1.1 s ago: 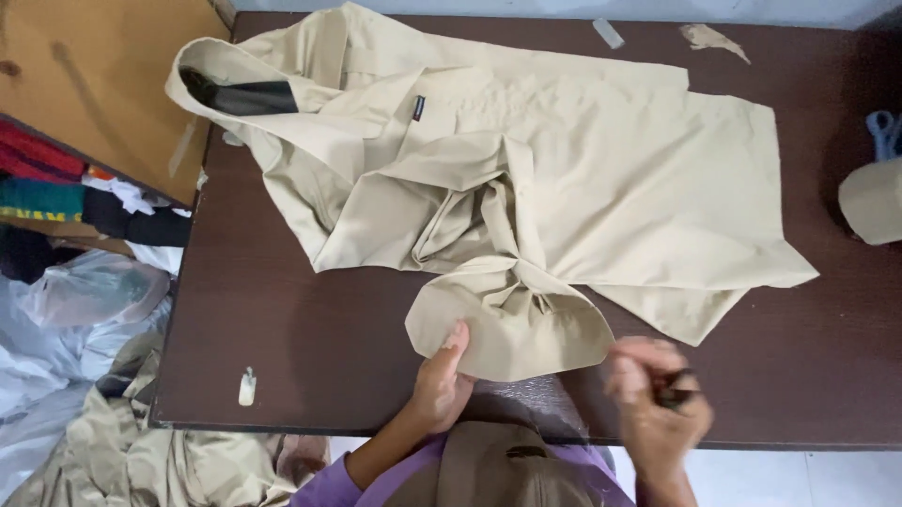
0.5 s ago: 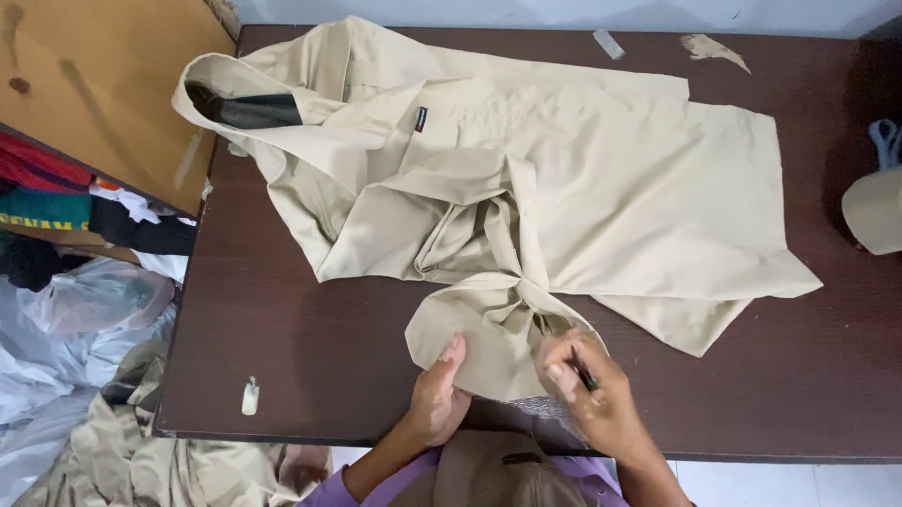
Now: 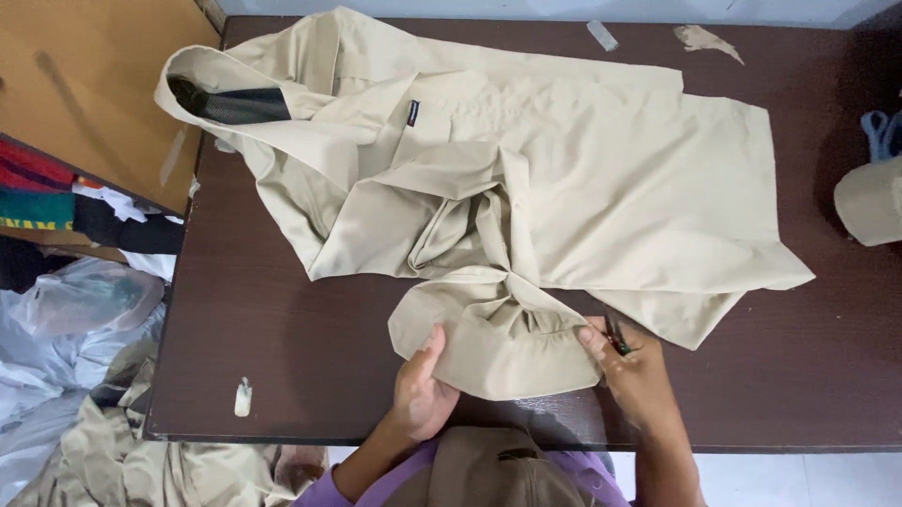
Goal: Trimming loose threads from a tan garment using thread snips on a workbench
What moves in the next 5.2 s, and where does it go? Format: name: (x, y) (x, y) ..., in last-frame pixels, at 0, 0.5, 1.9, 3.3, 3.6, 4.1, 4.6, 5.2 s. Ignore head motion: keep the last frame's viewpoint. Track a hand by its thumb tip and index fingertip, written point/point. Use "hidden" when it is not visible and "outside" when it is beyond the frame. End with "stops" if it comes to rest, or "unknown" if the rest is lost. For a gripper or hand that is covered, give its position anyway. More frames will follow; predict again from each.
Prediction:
tan long-sleeved shirt: (479, 183) (483, 186) (486, 181) (488, 183) (504, 175) (508, 165) (394, 279) (370, 278)
black thread snips: (617, 338) (628, 333) (568, 388) hidden (733, 310) (787, 319) (804, 321) (783, 318)
left hand: (434, 329)/(470, 310) (408, 315)/(444, 302) (498, 360)/(502, 330) (397, 300)/(403, 285) (306, 176)/(253, 191) (282, 96)/(252, 61) (35, 345)/outside (123, 412)/(61, 386)
right hand: (582, 334)/(576, 329) (593, 334)/(593, 355) (533, 392)/(539, 398) unknown

